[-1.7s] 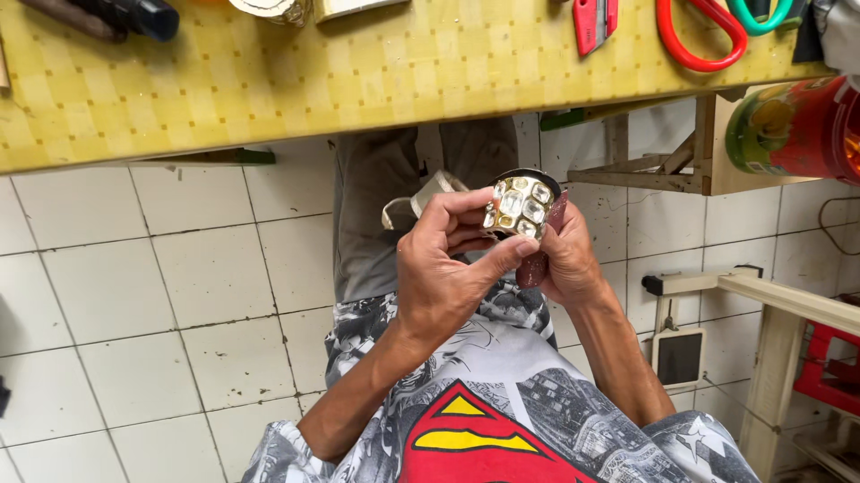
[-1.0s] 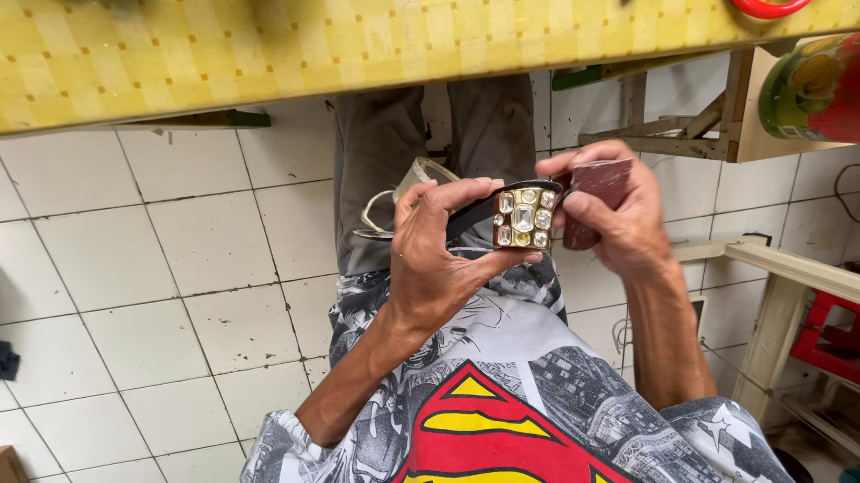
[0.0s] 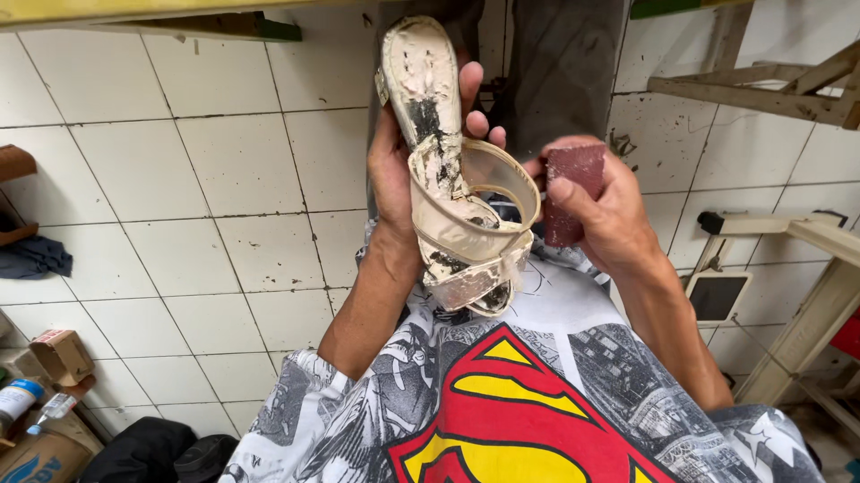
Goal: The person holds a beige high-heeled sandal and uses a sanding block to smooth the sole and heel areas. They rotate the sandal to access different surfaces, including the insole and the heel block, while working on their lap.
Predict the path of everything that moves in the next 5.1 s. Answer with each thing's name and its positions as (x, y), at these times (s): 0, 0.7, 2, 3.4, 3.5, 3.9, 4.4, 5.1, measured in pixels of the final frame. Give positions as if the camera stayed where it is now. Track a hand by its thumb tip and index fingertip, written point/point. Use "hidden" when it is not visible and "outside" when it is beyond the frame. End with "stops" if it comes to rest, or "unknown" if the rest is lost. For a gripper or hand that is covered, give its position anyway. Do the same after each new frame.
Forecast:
beige high-heeled sandal with jeweled heel: (446, 177) (458, 212) (425, 218) (457, 199) (471, 177) (518, 149) (514, 155) (522, 154)
folded maroon sandpaper: (572, 190) (568, 139) hidden hidden (615, 102) (611, 210) (543, 193) (546, 206)
left hand: (391, 104)/(462, 70) (424, 183)/(483, 194) (396, 160)/(454, 199) (421, 149)/(478, 175) (431, 123)/(488, 134) (475, 123)/(525, 131) (473, 131)/(513, 137) (478, 128)/(512, 138)
right hand: (553, 192)/(552, 161) (551, 155)/(558, 131) (449, 185)/(444, 188) (547, 134)/(536, 131) (610, 111)/(606, 113) (604, 213)/(602, 207) (548, 197)/(544, 192) (555, 209)/(548, 203)

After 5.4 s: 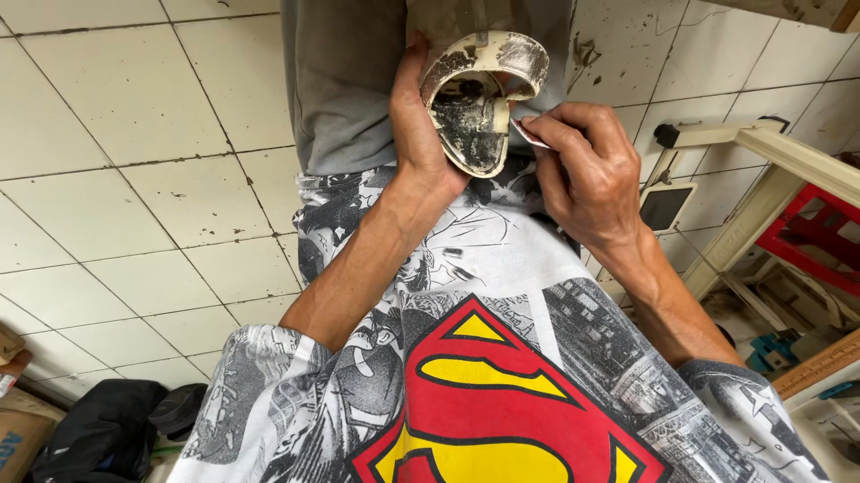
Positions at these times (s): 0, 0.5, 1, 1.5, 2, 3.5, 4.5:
beige high-heeled sandal with jeweled heel: (476, 74) (479, 72) (477, 72) (472, 74) (462, 72) (459, 85) (450, 85)
folded maroon sandpaper: (532, 136) (516, 140) (542, 120) (513, 134) (500, 100) (497, 112) (485, 165)
left hand: (422, 43)/(472, 54) (426, 42)/(471, 58) (425, 43)/(465, 54) (436, 48)/(468, 68) (417, 48)/(467, 64) (408, 43)/(460, 64) (405, 49)/(452, 65)
right hand: (550, 141)/(536, 124) (535, 140)/(515, 132) (560, 129)/(540, 114) (526, 127)/(508, 118) (518, 109)/(500, 103) (507, 117)/(499, 106) (492, 153)/(493, 139)

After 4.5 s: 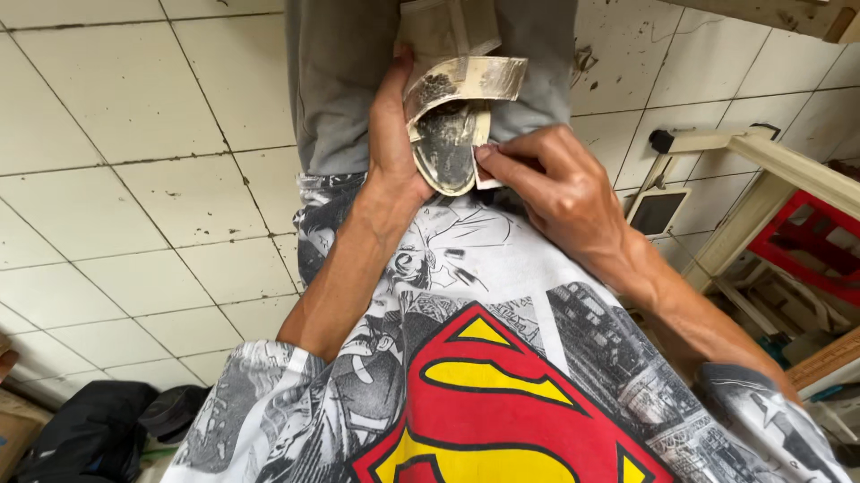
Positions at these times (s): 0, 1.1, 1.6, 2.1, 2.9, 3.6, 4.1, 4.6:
beige high-heeled sandal with jeweled heel: (454, 89) (477, 95) (477, 87) (479, 91) (481, 92) (482, 91) (490, 91) (491, 88)
folded maroon sandpaper: (488, 169) (508, 150) (507, 136) (549, 174) (537, 161) (544, 150) (548, 162) (545, 148)
left hand: (410, 53)/(456, 69) (430, 66)/(472, 68) (428, 63)/(478, 71) (423, 66)/(485, 74) (432, 65)/(483, 72) (432, 63)/(483, 69) (440, 63)/(493, 73) (440, 63)/(492, 72)
right hand: (495, 157)/(496, 143) (516, 160)/(508, 137) (506, 160)/(512, 138) (545, 155)/(536, 158) (532, 150)/(540, 154) (519, 142)/(543, 144) (537, 150)/(555, 159) (534, 139)/(551, 147)

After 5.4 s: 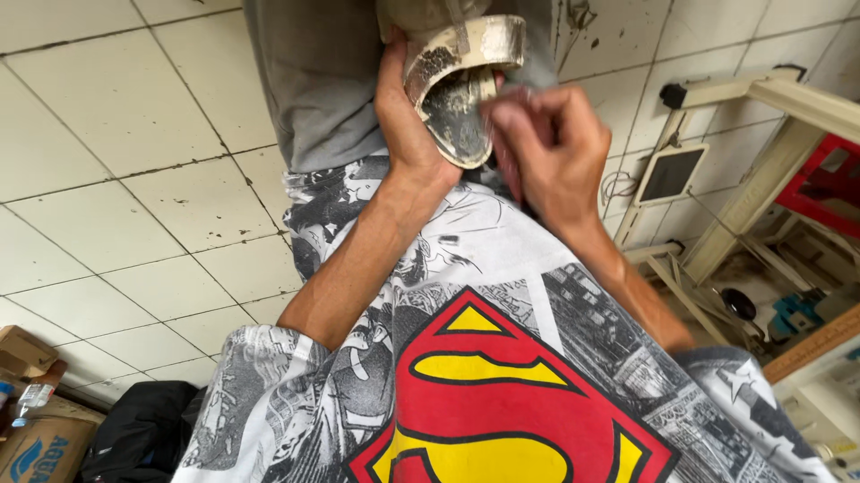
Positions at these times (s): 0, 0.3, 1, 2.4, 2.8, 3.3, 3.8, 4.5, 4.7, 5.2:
beige high-heeled sandal with jeweled heel: (457, 62) (454, 56) (462, 54) (423, 72) (434, 76) (434, 76) (501, 27) (517, 46) (457, 3) (422, 20)
folded maroon sandpaper: (513, 134) (509, 146) (526, 128) (400, 156) (409, 182) (406, 170) (578, 180) (707, 86) (823, 54) outside
left hand: (396, 34)/(449, 41) (394, 36)/(455, 41) (398, 33)/(457, 35) (383, 49)/(424, 64) (399, 55)/(435, 76) (390, 49)/(435, 64) (481, 62)/(485, 47) (587, 176)/(496, 31) (486, 104)/outside (441, 132)/outside
right hand: (497, 117)/(519, 119) (504, 120)/(525, 125) (518, 115)/(535, 118) (417, 162)/(401, 154) (421, 175)/(400, 169) (431, 181)/(410, 164) (587, 158)/(571, 140) (680, 96)/(619, 61) (757, 91)/(669, 28) outside/(602, 9)

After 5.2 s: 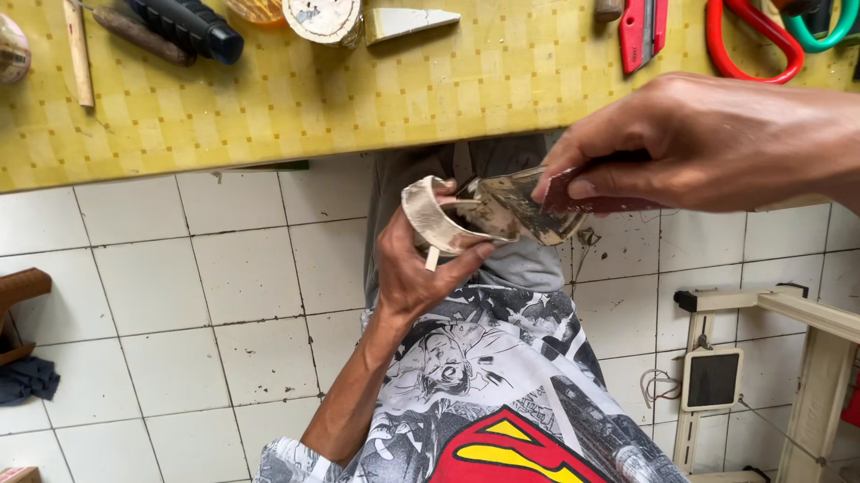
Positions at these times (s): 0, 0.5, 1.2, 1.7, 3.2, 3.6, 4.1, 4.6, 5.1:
beige high-heeled sandal with jeweled heel: (484, 215) (490, 224) (483, 200) (479, 196) (509, 267) (513, 267) (505, 264) stops
folded maroon sandpaper: (591, 193) (583, 147) (572, 79) (523, 98) (581, 237) (588, 224) (576, 218) (570, 230) (567, 234)
left hand: (489, 257)/(448, 200) (459, 252)/(462, 226) (470, 216)/(465, 208) (469, 211)/(461, 205) (508, 263)/(481, 265) (509, 263)/(492, 265) (506, 261)/(494, 267) (505, 256)/(493, 259) (500, 263)/(487, 268)
right hand: (574, 201)/(549, 212) (539, 163)/(521, 189) (573, 77)/(571, 64) (559, 98)/(531, 89) (574, 221)/(582, 226) (575, 210)/(581, 220) (551, 221)/(558, 218) (557, 220)/(562, 234) (550, 230)/(565, 237)

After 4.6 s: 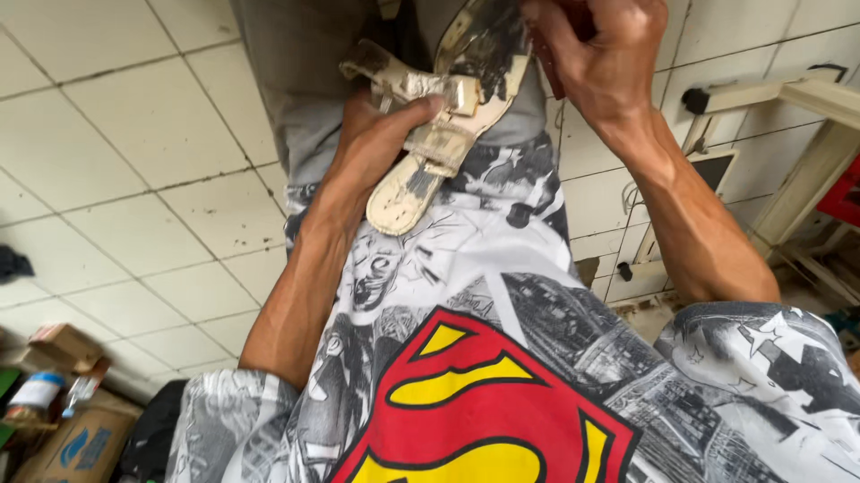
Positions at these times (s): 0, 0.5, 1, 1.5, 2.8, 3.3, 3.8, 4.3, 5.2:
folded maroon sandpaper: (548, 48) (543, 56) (538, 66) (531, 108) (501, 156) (516, 151) (507, 160) (513, 163) (601, 43)
left hand: (442, 111)/(431, 112) (437, 120)/(425, 124) (437, 118)/(430, 111) (444, 114)/(427, 110) (445, 114)/(448, 121) (444, 116)/(443, 114) (445, 116)/(433, 108) (453, 116)/(447, 104) (447, 117)/(443, 107)
right hand: (528, 30)/(536, 56) (518, 51)/(541, 61) (517, 57)/(528, 69) (518, 88)/(540, 92) (502, 117)/(516, 124) (516, 103)/(529, 117) (496, 119)/(516, 126) (512, 119)/(522, 127) (583, 14)/(584, 44)

